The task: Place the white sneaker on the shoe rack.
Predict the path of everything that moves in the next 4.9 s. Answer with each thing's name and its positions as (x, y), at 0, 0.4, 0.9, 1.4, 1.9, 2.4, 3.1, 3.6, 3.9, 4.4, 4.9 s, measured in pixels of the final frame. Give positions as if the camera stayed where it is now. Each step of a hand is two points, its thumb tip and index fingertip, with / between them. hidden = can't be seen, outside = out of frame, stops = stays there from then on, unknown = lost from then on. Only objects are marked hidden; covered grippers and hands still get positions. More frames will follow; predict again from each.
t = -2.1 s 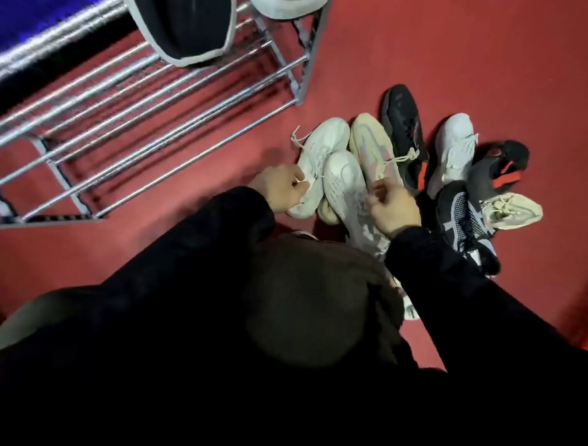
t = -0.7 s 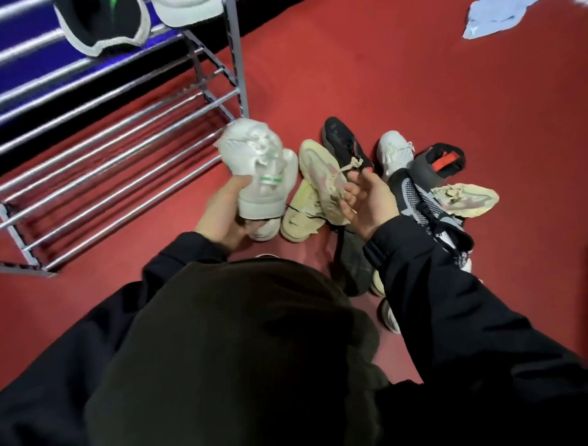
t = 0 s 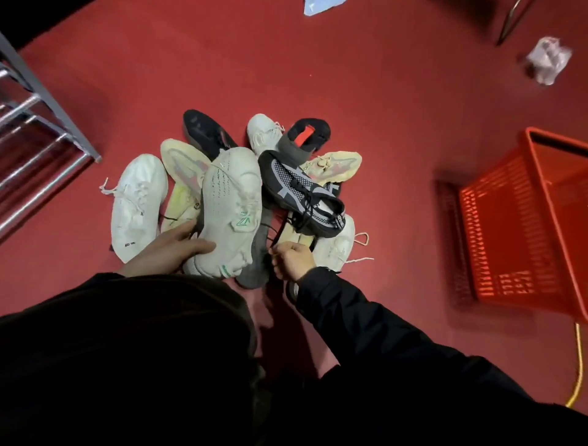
white sneaker with green accents: (228, 211) (257, 223) (235, 219) (150, 185) outside (66, 210) (136, 170) (84, 173) (71, 187) outside hidden
white sneaker with green accents: (265, 134) (265, 134) (265, 134) (265, 134) (265, 134) (265, 134) (261, 129) (219, 179) (223, 181) (179, 124) outside
white sneaker with black lettering: (333, 248) (324, 258) (319, 256) (319, 247) (319, 247) (319, 247) (319, 247) (319, 247) (319, 247) hidden hidden
left hand: (216, 245)/(222, 225) (235, 255)/(244, 236) (225, 239)/(229, 230) (145, 210)/(150, 200) (1, 266)/(12, 275) (58, 237)/(69, 237) (124, 195)/(137, 189) (70, 197)/(85, 193) (64, 209)/(82, 210) outside unknown
right hand: (276, 250)/(272, 253) (316, 279)/(323, 280) (314, 262)/(316, 270) (280, 228)/(280, 233) (175, 239)/(175, 244) (165, 230)/(165, 234) (257, 127)/(261, 138) (186, 177)/(210, 188) (208, 196)/(240, 194) (185, 154)/(180, 162) outside

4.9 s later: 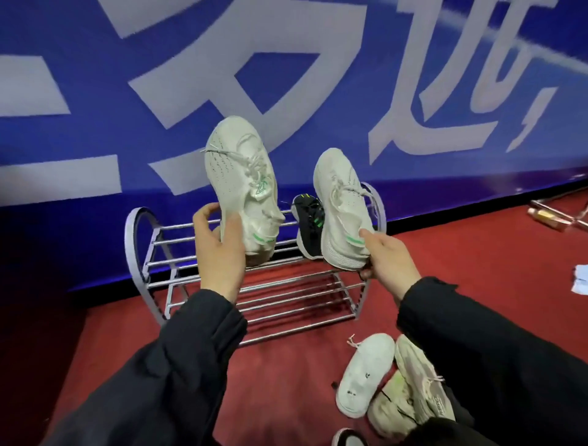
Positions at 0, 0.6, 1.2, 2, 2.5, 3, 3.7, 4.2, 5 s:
white sneaker with green accents: (243, 189) (115, 217) (169, 215) (216, 227) (171, 225) (158, 238) (176, 241) (169, 236) (171, 246)
white sneaker with green accents: (343, 209) (189, 240) (181, 238) (168, 235) (182, 234) (197, 233) (227, 226) (211, 233) (211, 235)
left hand: (235, 211)/(226, 204) (91, 234)/(105, 228) (147, 237)/(159, 230) (181, 265)/(173, 262) unknown
right hand: (360, 232)/(356, 251) (211, 249)/(212, 257) (196, 225)/(196, 235) (230, 223)/(231, 228) (181, 227)/(191, 225) (199, 213)/(205, 206) (246, 233)/(243, 242) (229, 232)/(227, 248) (322, 219)/(318, 212)

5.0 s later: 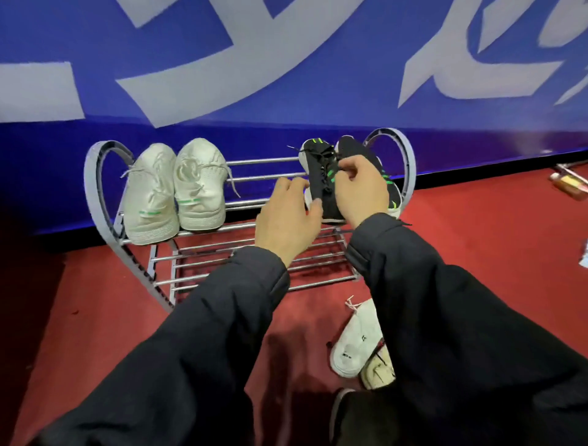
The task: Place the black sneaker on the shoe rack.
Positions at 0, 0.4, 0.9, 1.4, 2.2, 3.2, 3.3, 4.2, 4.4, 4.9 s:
white sneaker with black lettering: (357, 338) (357, 338) (357, 338) (357, 338) (357, 338) (373, 335) (368, 333) (500, 402) (518, 433) (496, 375)
black sneaker with green stripes: (320, 175) (306, 168) (266, 189) (305, 185) (321, 174) stops
left hand: (318, 200)/(306, 189) (283, 182)/(273, 169) (196, 122)/(211, 154) (340, 203)/(328, 199) (336, 209)/(323, 178) (350, 350)/(339, 338) (346, 358)/(331, 346) (445, 386)/(438, 387) (457, 404)/(455, 406) (440, 355)/(436, 360)
right hand: (343, 175)/(338, 165) (368, 194)/(360, 186) (318, 197)/(309, 206) (330, 209)/(326, 207) (347, 210)/(344, 215) (405, 373)/(405, 378) (407, 392)/(405, 397) outside outside outside

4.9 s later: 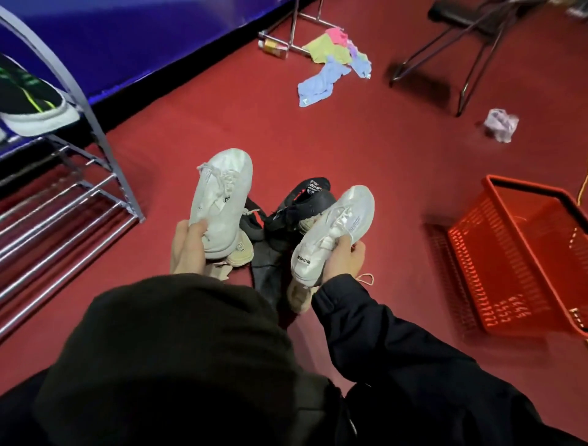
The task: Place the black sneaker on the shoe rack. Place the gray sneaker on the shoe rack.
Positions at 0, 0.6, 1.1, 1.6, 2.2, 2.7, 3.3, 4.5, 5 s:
white sneaker with black lettering: (221, 202) (72, 239) outside outside outside outside outside stops
white sneaker with black lettering: (333, 235) (162, 204) outside outside outside outside outside stops
gray and black mesh sneaker: (292, 213) (292, 213) (292, 213) (292, 213) (292, 213) (292, 213) (292, 213) (176, 205) (194, 236)
gray and black mesh sneaker: (334, 237) (334, 237) hidden hidden hidden hidden hidden (323, 247) (328, 248)
left hand: (200, 221)/(206, 228) (71, 275)/(87, 282) outside outside outside outside (14, 275)/(23, 277) (177, 239)/(170, 243) (195, 249)/(193, 270)
right hand: (343, 240)/(342, 243) (188, 209)/(175, 202) outside outside outside outside (47, 260)/(49, 270) (313, 233)/(320, 232) (322, 242)/(327, 257)

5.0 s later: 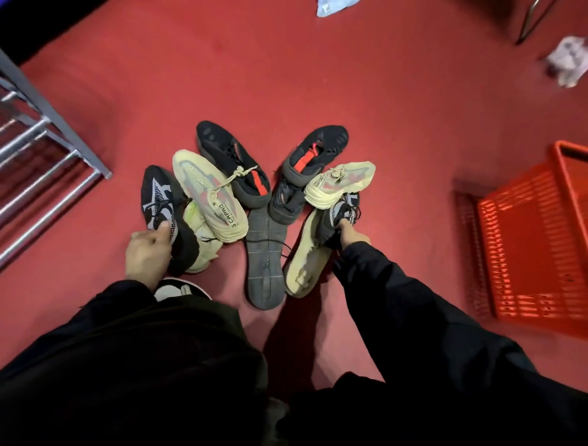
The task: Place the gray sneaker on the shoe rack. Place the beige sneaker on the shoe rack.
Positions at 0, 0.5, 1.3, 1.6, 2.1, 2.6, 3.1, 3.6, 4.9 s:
gray and black mesh sneaker: (167, 216) (164, 230) outside outside outside outside outside outside outside
gray and black mesh sneaker: (338, 219) (283, 246) outside outside outside outside outside outside outside
left hand: (173, 224)/(172, 250) (171, 243)/(163, 244) outside outside outside outside outside outside (173, 247)/(162, 226)
right hand: (334, 219)/(336, 235) (281, 254)/(275, 257) (12, 269)/outside outside outside outside outside outside (203, 226)/(243, 203)

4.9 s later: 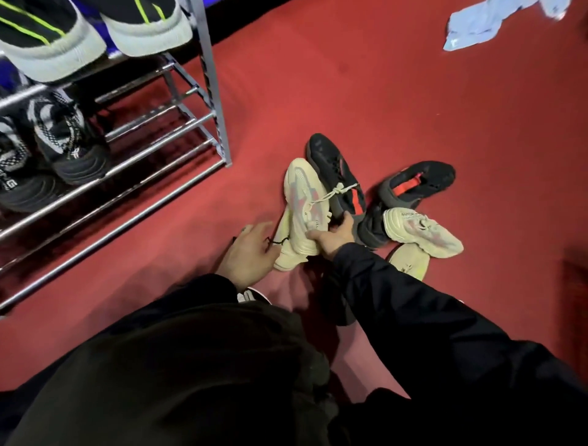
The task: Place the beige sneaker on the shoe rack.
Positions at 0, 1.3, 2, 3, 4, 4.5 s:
beige sneaker with pink and gray pattern: (306, 206) (253, 184) (102, 175) (185, 134) (210, 119) (213, 115)
beige sneaker with pink and gray pattern: (424, 233) (331, 190) (147, 126) (85, 109) (120, 116) (119, 117)
left hand: (280, 243)/(272, 222) (257, 212)/(248, 197) (69, 221)/(43, 206) (121, 122)/(122, 104) (160, 167)/(131, 118) (154, 171)/(131, 119)
right hand: (303, 231)/(338, 217) (341, 217)/(334, 214) (172, 129)/(176, 128) (153, 135)/(143, 96) (176, 106)/(200, 104) (183, 107)/(199, 96)

